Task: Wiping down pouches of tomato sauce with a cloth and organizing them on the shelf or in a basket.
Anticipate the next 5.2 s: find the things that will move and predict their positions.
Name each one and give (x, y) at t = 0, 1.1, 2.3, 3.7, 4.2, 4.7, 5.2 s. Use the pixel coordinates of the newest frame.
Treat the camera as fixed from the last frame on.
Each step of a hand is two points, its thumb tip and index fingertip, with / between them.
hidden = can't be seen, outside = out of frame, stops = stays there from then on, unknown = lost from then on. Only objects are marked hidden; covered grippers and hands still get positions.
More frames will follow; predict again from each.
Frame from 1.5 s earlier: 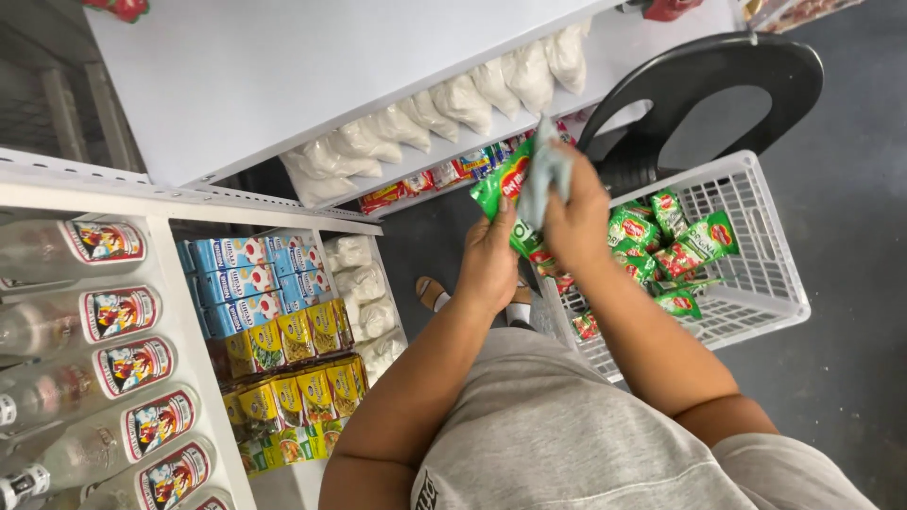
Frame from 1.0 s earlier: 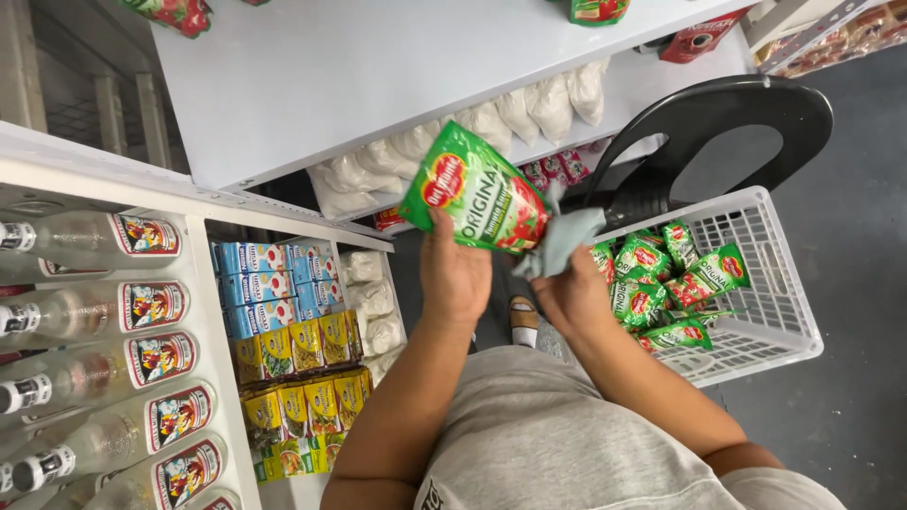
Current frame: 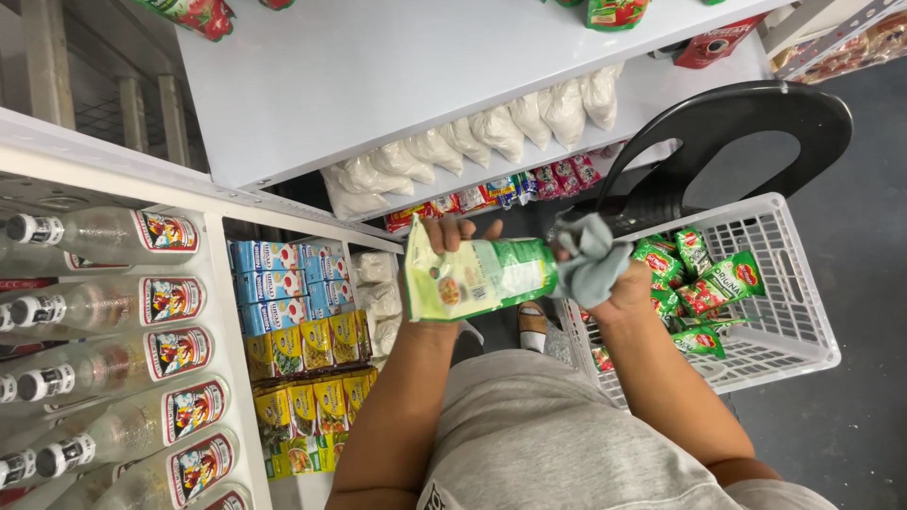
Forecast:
grey-blue cloth: (590, 259) (424, 113) outside (586, 294) (655, 225) (530, 282) (554, 264)
green tomato sauce pouch: (476, 273) (382, 82) outside outside stops
green tomato sauce pouch: hidden hidden hidden (599, 283) (609, 276) (518, 212) (464, 233)
left hand: (422, 234)/(436, 255) (344, 71)/(358, 67) (270, 42)/(197, 31) (545, 275)/(556, 250) (604, 249)/(630, 253) (491, 222)/(520, 214) (420, 247)/(436, 206)
right hand: (619, 250)/(583, 238) (418, 112)/(416, 88) outside (592, 305)/(600, 289) (639, 237)/(678, 188) (530, 295)/(524, 250) (537, 275)/(537, 262)

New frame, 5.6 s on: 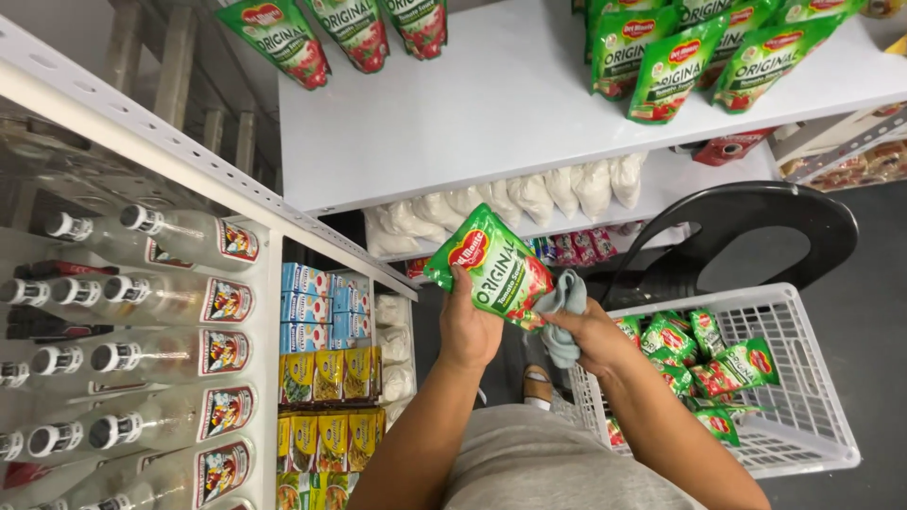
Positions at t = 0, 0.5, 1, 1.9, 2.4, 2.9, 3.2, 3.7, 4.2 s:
grey-blue cloth: (561, 315) (544, 277) (532, 298) (539, 291) (536, 296) (517, 313) (558, 225) (524, 32) outside
green tomato sauce pouch: (492, 268) (482, 277) (450, 248) (462, 251) (446, 250) (456, 250) (466, 206) (479, 72) (481, 4)
left hand: (456, 267)/(472, 237) (442, 255)/(468, 233) (414, 235)/(431, 212) (481, 278)/(466, 242) (444, 264)/(434, 231) (446, 258)/(454, 231) (450, 207)/(467, 209) (458, 85)/(455, 73) (443, 119)/(438, 100)
right hand: (544, 312)/(551, 320) (540, 286)/(531, 282) (516, 314)/(523, 309) (527, 272)/(535, 280) (531, 285)/(530, 281) (501, 306)/(507, 298) (529, 228)/(533, 188) (504, 20)/outside outside

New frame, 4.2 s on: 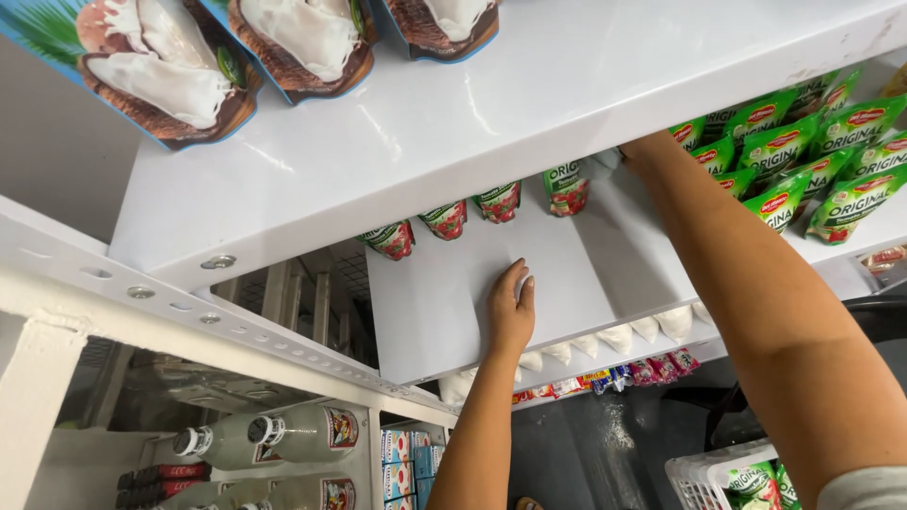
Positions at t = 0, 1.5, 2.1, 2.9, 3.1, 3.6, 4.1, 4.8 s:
grey-blue cloth: (605, 160) (827, 410) (718, 509) outside outside outside outside outside
green tomato sauce pouch: hidden hidden (713, 480) outside (745, 500) (683, 428) (667, 437) (672, 442)
left hand: (531, 279)/(523, 261) (521, 281)/(519, 261) (685, 445)/(693, 431) outside (795, 488)/(791, 487) (699, 465)/(711, 461) (696, 494)/(700, 465) (676, 483)/(694, 463)
right hand: (584, 128)/(582, 119) (828, 397)/(821, 390) outside/(720, 498) outside outside/(874, 483) outside outside/(706, 508) (805, 491)/(767, 490)

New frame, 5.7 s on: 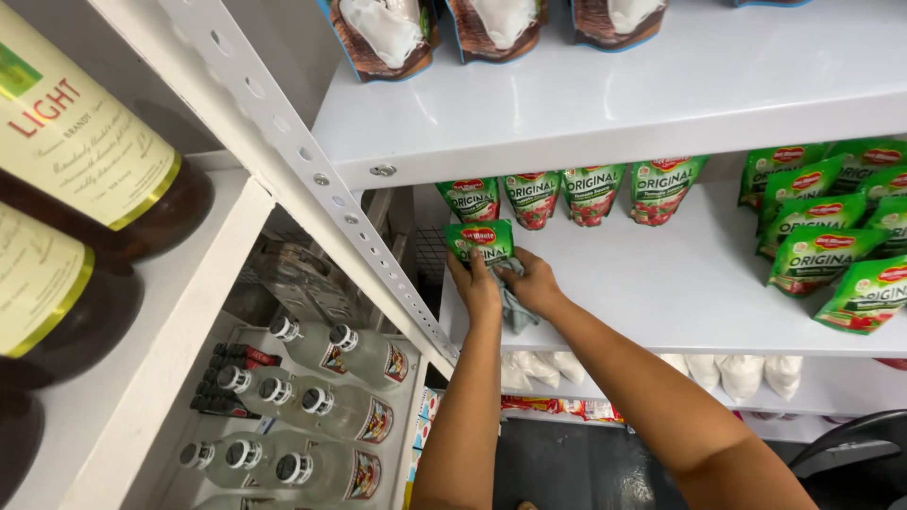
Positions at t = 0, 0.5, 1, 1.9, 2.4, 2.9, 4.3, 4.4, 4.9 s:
grey-blue cloth: (513, 297) (502, 293) outside outside outside (751, 494) outside outside (649, 454)
green tomato sauce pouch: hidden hidden hidden outside outside (734, 458) (604, 454) (596, 442) (580, 388)
left hand: (477, 247)/(453, 239) (469, 260)/(448, 252) (618, 424)/(602, 388) outside outside (772, 506)/outside (611, 479)/(610, 448) (598, 468)/(599, 440) (577, 379)/(579, 368)
right hand: (494, 272)/(500, 255) (493, 272)/(502, 251) (790, 486)/(785, 489) outside outside (771, 492)/(768, 454) (657, 496)/outside (652, 489)/outside (607, 432)/(592, 378)

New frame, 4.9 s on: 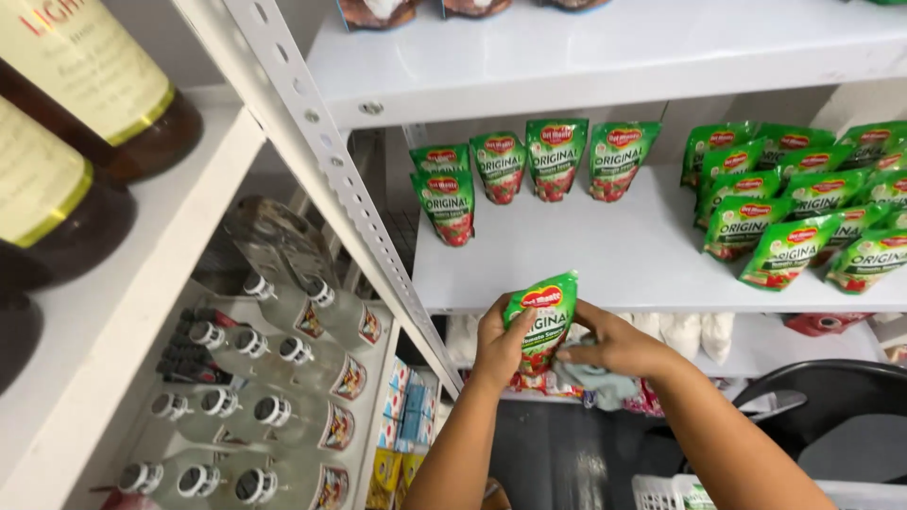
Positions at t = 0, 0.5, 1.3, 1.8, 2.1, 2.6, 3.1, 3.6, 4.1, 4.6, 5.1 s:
grey-blue cloth: (598, 375) (541, 234) (630, 366) outside outside outside (725, 440) (671, 477) outside (667, 460) (586, 297)
green tomato sauce pouch: (540, 327) (523, 196) (490, 222) stops
green tomato sauce pouch: hidden hidden hidden hidden outside outside (710, 420) (618, 403) (612, 418) (586, 376) (563, 254)
left hand: (535, 309)/(537, 301) (485, 229)/(473, 216) (502, 298)/(504, 278) outside outside outside/(695, 488) (711, 452)/(734, 448) (611, 410)/(632, 392) (612, 433)/(622, 399) (582, 367)/(598, 372) (555, 256)/(537, 234)
right hand: (562, 357)/(549, 312) (523, 199)/(529, 203) (623, 320)/(612, 310) outside (686, 495)/(710, 492) outside (725, 472)/(732, 431) (680, 498)/(677, 472) (669, 480)/(661, 479) (642, 442)/(636, 362) (573, 275)/(577, 262)

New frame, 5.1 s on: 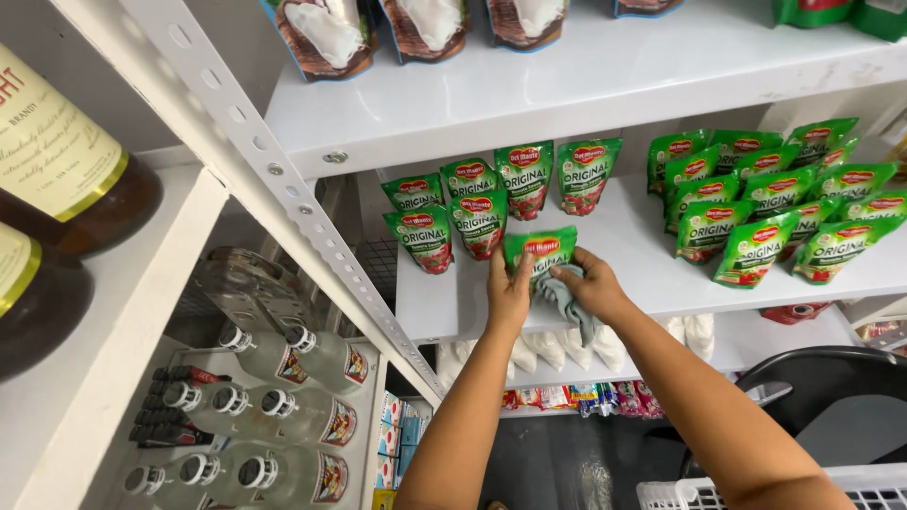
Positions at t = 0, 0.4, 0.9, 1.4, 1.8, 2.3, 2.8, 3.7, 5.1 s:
grey-blue cloth: (565, 293) (556, 252) (599, 307) outside outside outside (725, 421) (694, 479) (643, 280)
green tomato sauce pouch: (540, 258) (543, 211) (533, 242) stops
green tomato sauce pouch: hidden hidden hidden outside outside (760, 509) (686, 436) (618, 435) (625, 236)
left hand: (531, 257)/(513, 240) (526, 302)/(519, 278) (507, 323)/(503, 298) (644, 482)/(664, 464) outside/(671, 494) (760, 495)/(770, 492) (664, 428)/(674, 423) (632, 447)/(618, 418) (576, 330)/(561, 297)
right hand: (551, 274)/(553, 262) (550, 227)/(553, 222) (598, 283)/(595, 272) outside outside (810, 509)/(800, 492) (722, 437)/(718, 412) (681, 452)/(681, 451) (650, 245)/(650, 244)

